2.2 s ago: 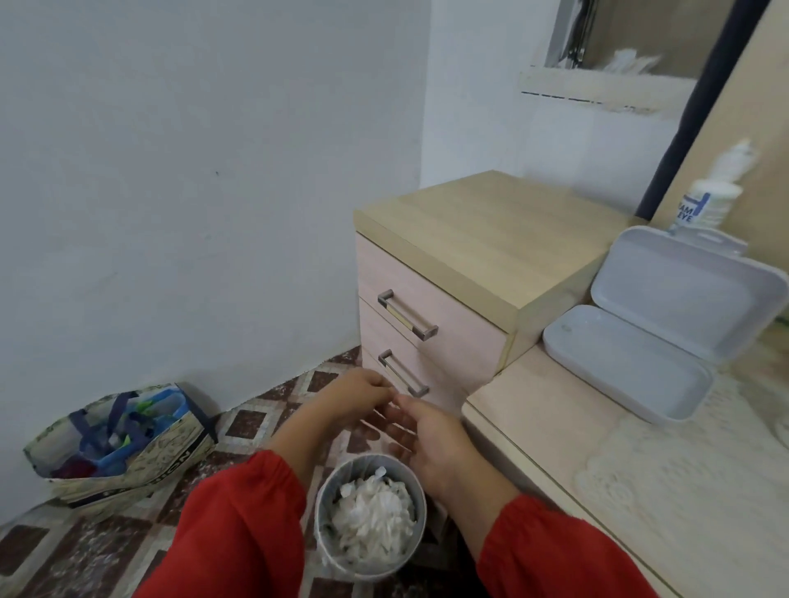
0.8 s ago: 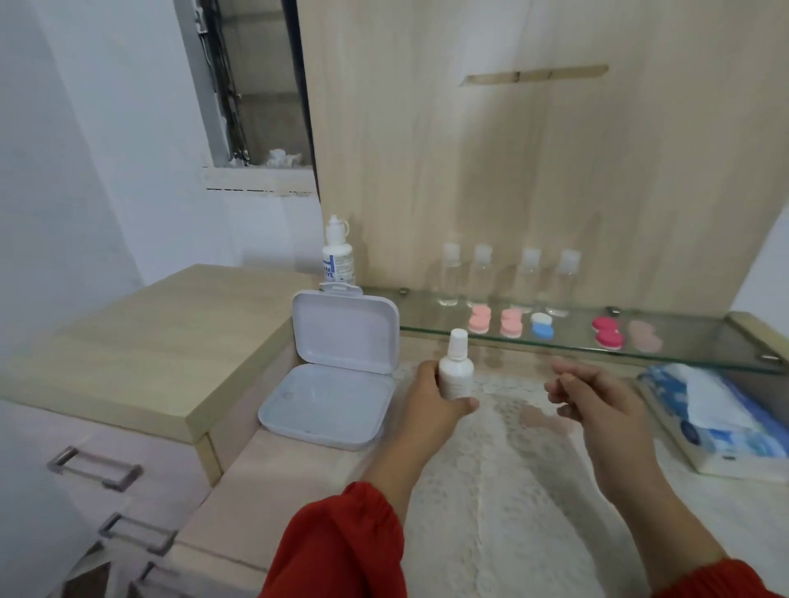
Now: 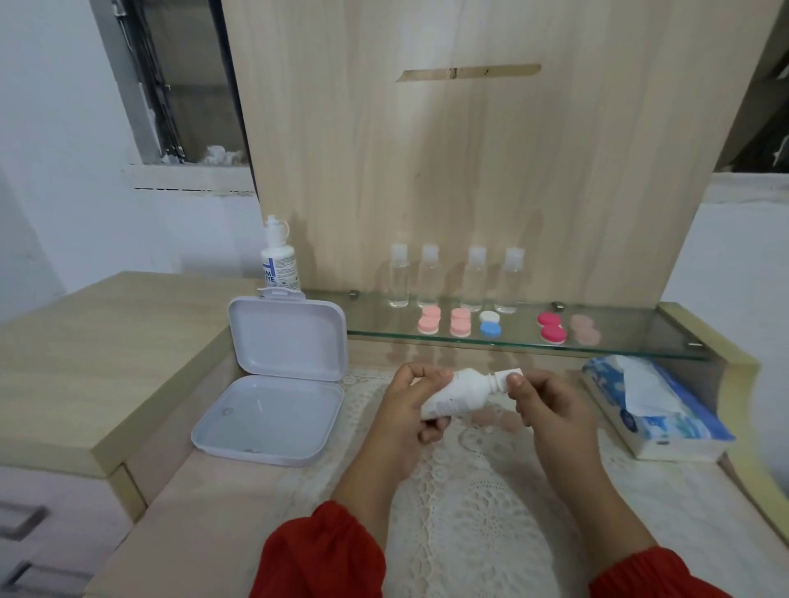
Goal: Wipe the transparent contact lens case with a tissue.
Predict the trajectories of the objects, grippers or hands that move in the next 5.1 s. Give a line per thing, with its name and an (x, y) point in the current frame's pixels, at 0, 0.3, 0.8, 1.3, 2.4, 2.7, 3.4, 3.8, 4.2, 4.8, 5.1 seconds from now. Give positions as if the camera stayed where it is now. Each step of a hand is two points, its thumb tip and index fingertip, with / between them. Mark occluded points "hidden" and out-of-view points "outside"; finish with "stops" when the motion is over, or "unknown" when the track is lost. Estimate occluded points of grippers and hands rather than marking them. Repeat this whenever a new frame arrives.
small white dropper bottle: (456, 393) (443, 394) (443, 393) (433, 385) (397, 356) (397, 369) (414, 374) stops
white bottle cap: (507, 381) (497, 388) (495, 387) (546, 396) hidden hidden hidden hidden hidden hidden hidden
transparent contact lens case: (480, 440) (480, 440) (480, 440) (480, 440) (487, 421) (479, 411) (477, 404) stops
left hand: (452, 377)/(439, 383) (436, 370)/(426, 383) (434, 368)/(425, 381) (418, 361)/(426, 371) (390, 354)/(393, 358) (373, 350)/(397, 362) (418, 355)/(417, 364) (423, 356)/(411, 358) (422, 354)/(408, 358) stops
right hand: (512, 378)/(505, 379) (510, 378)/(495, 387) (501, 386)/(499, 367) (548, 394)/(541, 377) (494, 425)/(492, 402) (491, 417)/(494, 396) stops

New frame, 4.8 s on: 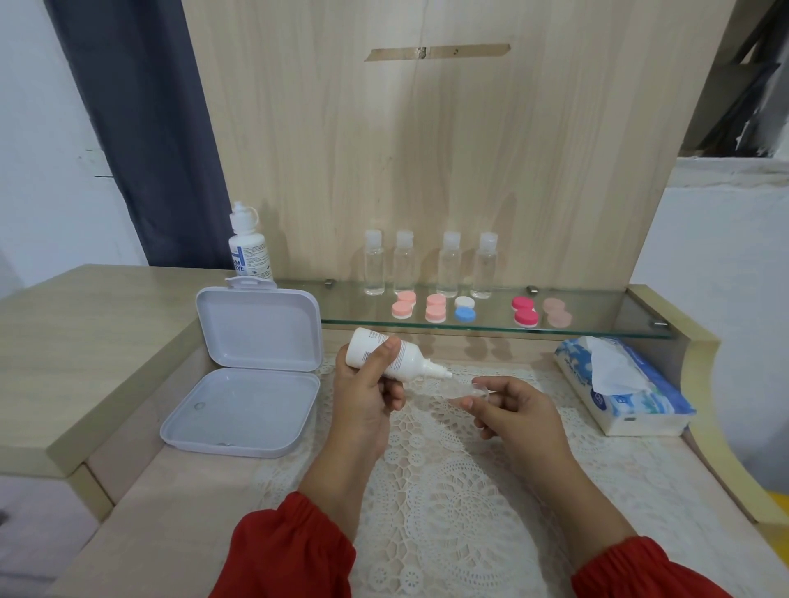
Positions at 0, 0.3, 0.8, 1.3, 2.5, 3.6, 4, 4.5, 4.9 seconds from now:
small white dropper bottle: (392, 355) (391, 355) (391, 355) (390, 355) (411, 360) (407, 359) (390, 356) (386, 359) (394, 363)
transparent contact lens case: (451, 388) (451, 389) (451, 389) (450, 389) (451, 395) (450, 395) (450, 406) (456, 428) (456, 428)
left hand: (395, 339)/(381, 343) (394, 339)/(380, 342) (395, 340)/(380, 344) (394, 339)/(380, 343) (422, 351)/(406, 346) (418, 343)/(403, 345) (388, 337)/(379, 339) (379, 338)/(387, 348) (389, 342)/(399, 354)
right hand: (461, 401)/(469, 382) (461, 401)/(469, 383) (461, 401)/(469, 383) (461, 400)/(469, 382) (454, 410)/(463, 389) (453, 408)/(464, 389) (455, 411)/(461, 397) (475, 405)/(476, 389) (517, 398)/(514, 379)

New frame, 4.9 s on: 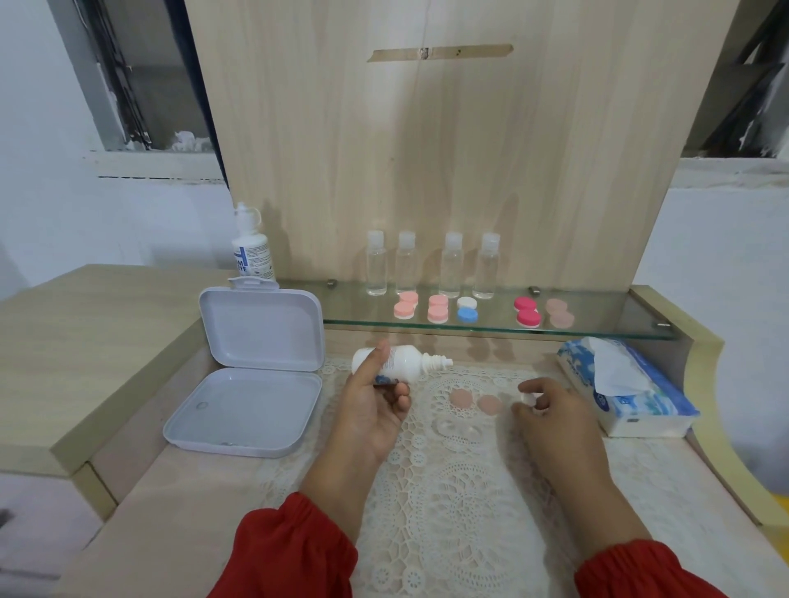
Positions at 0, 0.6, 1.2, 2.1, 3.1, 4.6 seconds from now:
small white dropper bottle: (396, 364) (410, 371) (420, 370) (421, 368) (429, 374) (381, 369)
white bottle cap: (530, 398) (472, 381) (477, 381) (478, 380) (472, 349) (380, 328)
pale pink lens case lid: (461, 398) (461, 398) (461, 398) (461, 398) (461, 398) (442, 403)
left hand: (391, 343)/(401, 354) (414, 351)/(413, 358) (424, 355)/(417, 355) (426, 355)/(417, 352) (448, 397)/(437, 351) (432, 397)/(444, 376)
right hand: (520, 399)/(516, 380) (470, 398)/(476, 371) (475, 393)/(485, 353) (473, 388)/(474, 387) (505, 371)/(491, 396) (471, 435)/(474, 419)

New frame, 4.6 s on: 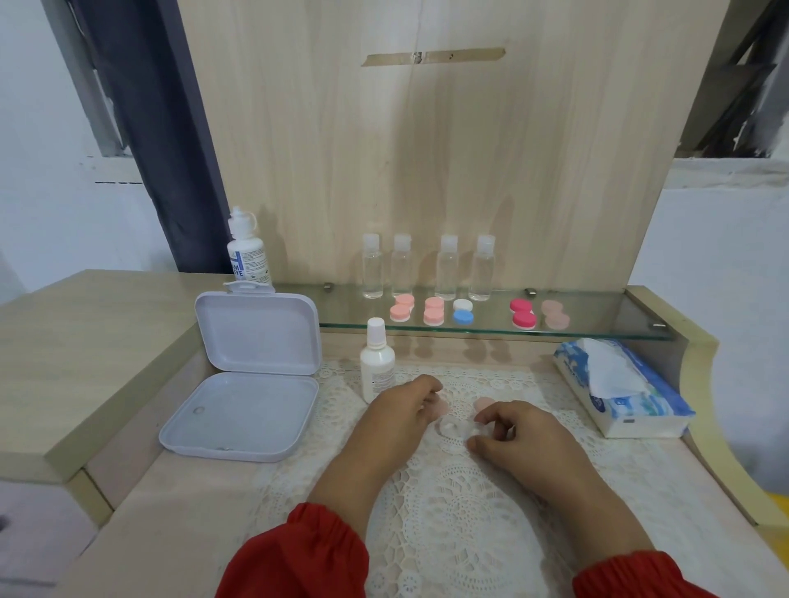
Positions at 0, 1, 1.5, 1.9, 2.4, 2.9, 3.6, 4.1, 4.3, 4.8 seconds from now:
pale pink lens case lid: (439, 406) (446, 413) (449, 420) stops
pale pink lens case lid: (483, 404) (483, 404) (483, 404) (483, 404) (483, 404) (483, 404) (486, 407) (496, 411) (476, 418) (471, 422)
left hand: (428, 400)/(440, 378) (455, 410)/(458, 399) (460, 415)/(458, 404) (454, 425)/(465, 402) (468, 431)/(470, 394) (468, 427)/(455, 407) (454, 420)/(456, 410) stops
right hand: (467, 437)/(470, 421) (467, 434)/(472, 417) (465, 434)/(471, 417) (464, 434)/(468, 417) (465, 434)/(467, 414) (464, 433)/(467, 416) (501, 428)/(469, 398) (492, 413)/(487, 403) (475, 428)/(468, 407) (467, 430)/(461, 408)

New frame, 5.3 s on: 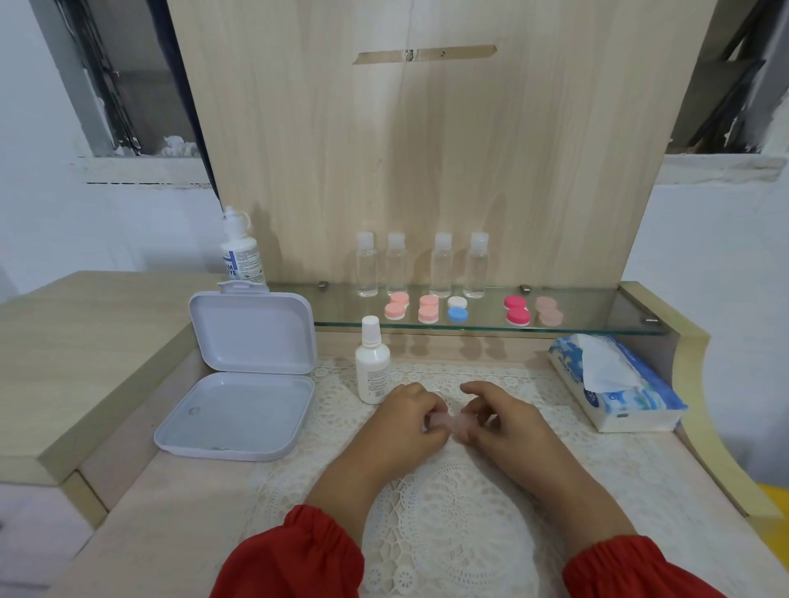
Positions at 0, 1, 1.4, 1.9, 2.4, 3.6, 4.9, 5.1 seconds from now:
right hand: (457, 423)/(456, 387) (455, 419)/(461, 357) (461, 420)/(466, 357) (467, 432)/(471, 365) (462, 434)/(470, 364) (462, 437)/(459, 391) (459, 426)/(453, 407) (462, 425)/(454, 406)

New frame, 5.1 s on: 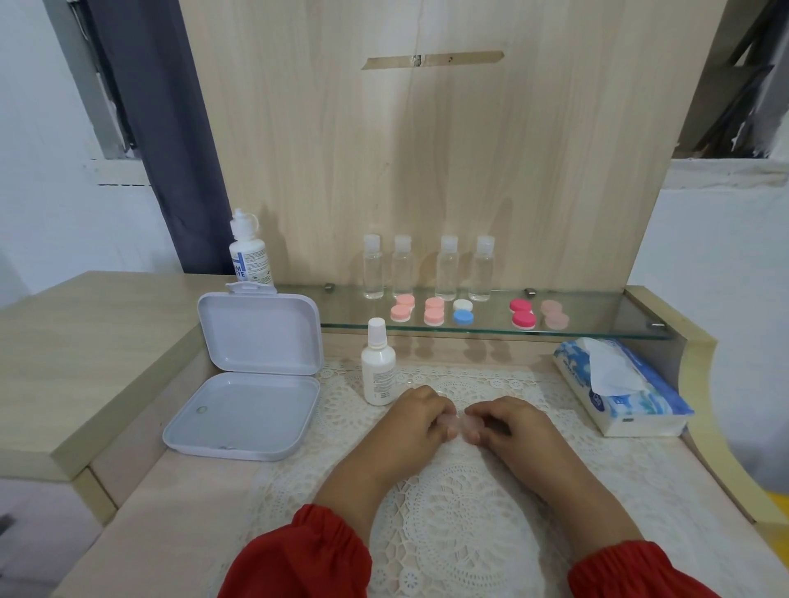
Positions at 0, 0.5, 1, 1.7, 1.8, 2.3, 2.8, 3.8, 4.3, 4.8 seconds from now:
left hand: (455, 418)/(459, 410) (458, 417)/(458, 403) (456, 416)/(458, 403) (463, 420)/(451, 391) (461, 419)/(449, 404) (460, 417)/(453, 400) (456, 415)/(455, 400) (469, 418)/(457, 407) stops

